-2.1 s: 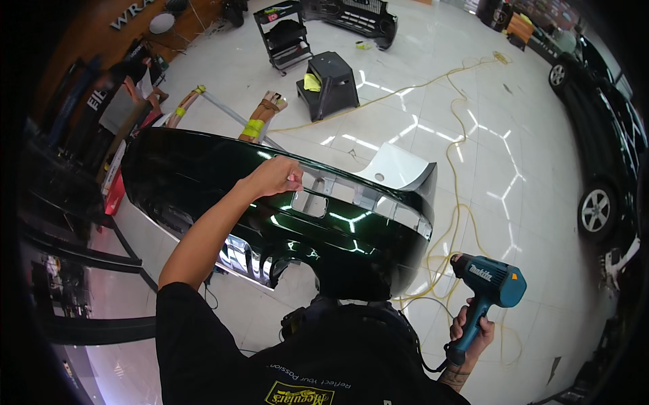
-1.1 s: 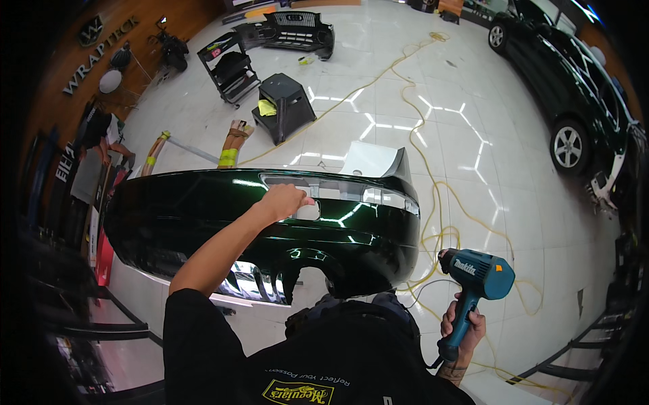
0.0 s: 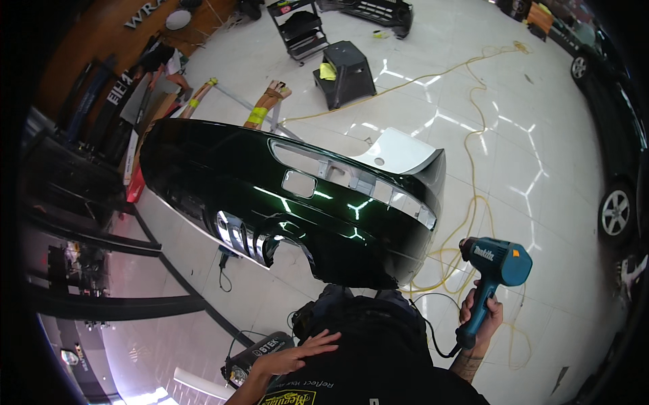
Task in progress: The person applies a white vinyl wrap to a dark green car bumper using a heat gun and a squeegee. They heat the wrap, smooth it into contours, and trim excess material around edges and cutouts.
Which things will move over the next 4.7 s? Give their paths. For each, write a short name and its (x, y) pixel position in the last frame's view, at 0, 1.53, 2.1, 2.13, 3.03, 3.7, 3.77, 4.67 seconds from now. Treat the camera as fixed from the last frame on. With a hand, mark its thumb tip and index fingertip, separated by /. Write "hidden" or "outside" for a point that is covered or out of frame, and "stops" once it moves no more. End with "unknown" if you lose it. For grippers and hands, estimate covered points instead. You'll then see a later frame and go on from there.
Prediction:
teal Makita heat gun: (494, 269) (502, 232) (474, 250) (472, 254) (460, 263) hidden hidden (492, 306)
left hand: (297, 365)/(339, 348) (311, 344)/(325, 332) (261, 331)/(276, 332) (261, 331)/(276, 331) (245, 299)/(254, 288) (133, 210)/(136, 212) (126, 209)/(128, 212) (284, 179)/(285, 172)
right hand: (492, 297)/(477, 281) (500, 259)/(486, 248) (475, 288)/(461, 275) (474, 291)/(460, 279) (460, 301)/(447, 287) (488, 303)/(470, 291) (490, 305)/(473, 292) (478, 329)/(474, 309)

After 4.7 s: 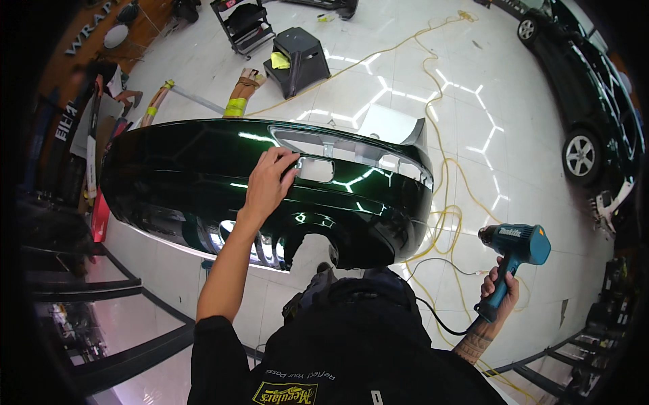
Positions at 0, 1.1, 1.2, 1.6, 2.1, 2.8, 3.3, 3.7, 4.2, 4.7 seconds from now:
teal Makita heat gun: (515, 250) (519, 216) (521, 212) (518, 206) (512, 199) (510, 189) (437, 199) (401, 204) (393, 202) (414, 210)
left hand: (294, 169)/(294, 161) (344, 190)/(331, 171) (345, 189)/(331, 173) (337, 183)/(323, 171) (346, 193)/(329, 173) (338, 213)/(327, 187) (300, 182)/(299, 171) (293, 163)/(295, 156) (296, 162)/(297, 158) (360, 189)/(367, 204)
right hand: (510, 272)/(500, 257) (519, 231)/(507, 224) (520, 229)/(508, 221) (519, 223)/(507, 216) (515, 216)/(502, 210) (516, 211)/(497, 205) (463, 235)/(423, 228) (417, 249)/(382, 235) (412, 251)/(375, 233) (423, 260)/(388, 233)

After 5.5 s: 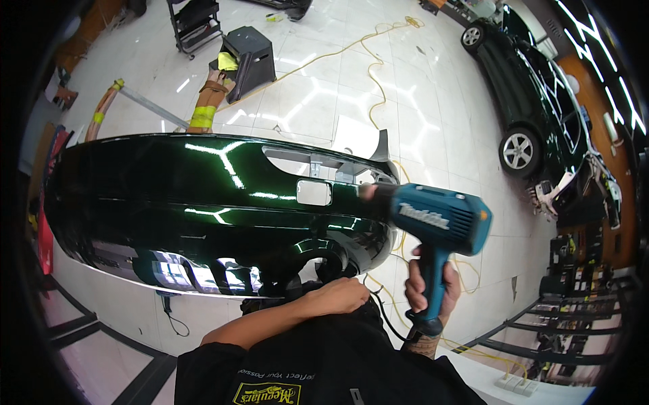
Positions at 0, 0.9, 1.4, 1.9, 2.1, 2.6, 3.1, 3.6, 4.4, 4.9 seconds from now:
teal Makita heat gun: (434, 225) (414, 221) (472, 220) (488, 197) stops
left hand: (363, 301)/(362, 297) (308, 171)/(306, 170) (317, 187)/(314, 192) (299, 192)/(300, 193) (299, 191)/(300, 193) (298, 192)/(297, 196) (301, 193)/(301, 199) (301, 194)/(302, 200) (298, 199)/(297, 201) (303, 195)/(301, 199)
right hand: (455, 262)/(417, 250) (429, 263)/(391, 243) (476, 250)/(453, 232) (496, 220)/(475, 211) (498, 215)/(478, 206) stops

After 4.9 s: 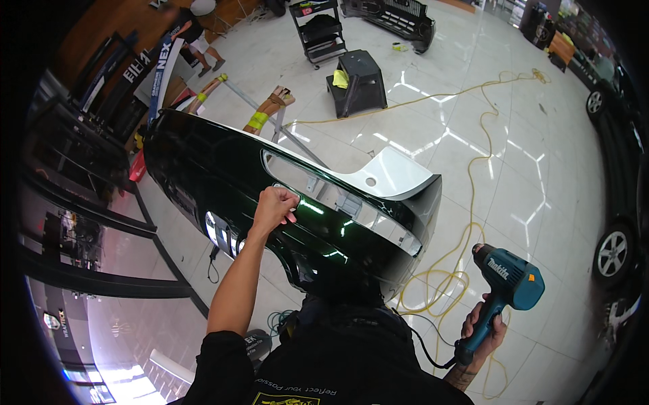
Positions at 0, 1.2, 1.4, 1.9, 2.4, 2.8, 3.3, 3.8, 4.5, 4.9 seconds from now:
teal Makita heat gun: (506, 282) (505, 289) (504, 290) (502, 292) (504, 292) (504, 293) (504, 294) (501, 289) (502, 291) (490, 312)
left hand: (296, 200)/(296, 203) (270, 194)/(271, 187) (270, 209)/(273, 187) (263, 210)/(276, 183) (275, 183)/(269, 179) (269, 200)/(276, 186) (270, 206)/(276, 184) (269, 217)/(269, 189) (270, 209)/(271, 198) (293, 222)/(294, 211)
right hand: (501, 314)/(486, 294) (497, 319)/(484, 298) (496, 320)/(484, 300) (494, 322)/(482, 302) (493, 322)/(483, 302) (496, 323)/(484, 303) (494, 322)/(484, 303) (492, 319)/(481, 299) (492, 322)/(480, 302) (475, 342)/(468, 319)

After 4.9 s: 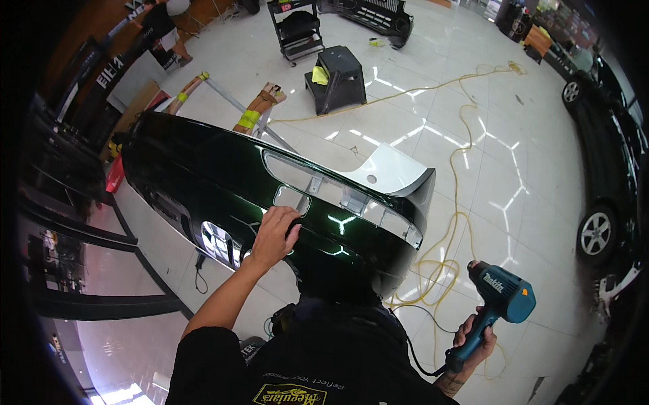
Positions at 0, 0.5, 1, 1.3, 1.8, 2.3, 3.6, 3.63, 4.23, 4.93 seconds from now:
teal Makita heat gun: (501, 297) (490, 297) (436, 318) (422, 332) (422, 334) (412, 323) hidden hidden hidden hidden
slim metal utility knife: hidden hidden hidden hidden hidden (422, 339) (396, 243) (388, 242) (340, 216) (328, 220)
left hand: (298, 228)/(299, 216) (300, 226)/(303, 216) (289, 214)/(295, 205) (269, 202)/(266, 199) (261, 194)/(257, 194) (266, 204)/(260, 207) (252, 171)/(254, 167) (249, 174)/(252, 170) (296, 251)/(299, 236) (303, 217)/(300, 215)
right hand: (491, 325)/(480, 306) (478, 323)/(470, 306) (428, 340)/(431, 333) (422, 350)/(423, 353) (418, 357)/(416, 357) (423, 338)/(422, 336) (396, 267)/(392, 254) (385, 259)/(377, 252) (348, 222)/(344, 215) (343, 223)/(340, 215)

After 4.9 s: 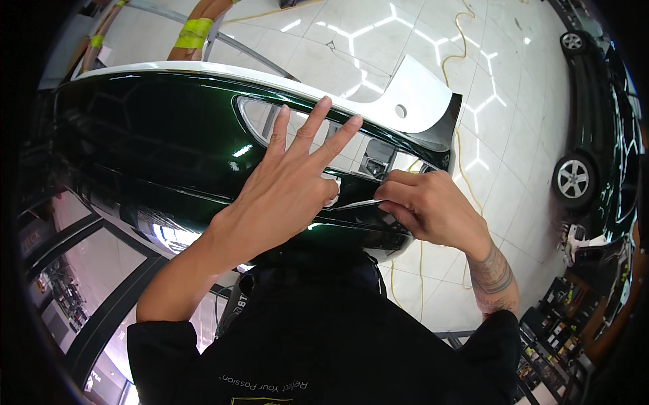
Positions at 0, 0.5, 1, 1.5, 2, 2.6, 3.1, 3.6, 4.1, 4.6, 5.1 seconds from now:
slim metal utility knife: (365, 204) (361, 199) (361, 199) (360, 199) (359, 202) (358, 207) (358, 206) (359, 205) (359, 201) (361, 196) (358, 191)
right hand: (390, 208)/(386, 198) (387, 203)/(387, 198) (386, 203)/(387, 197) (384, 205)/(385, 199) (385, 210)/(387, 205) (381, 215)/(391, 212) unknown

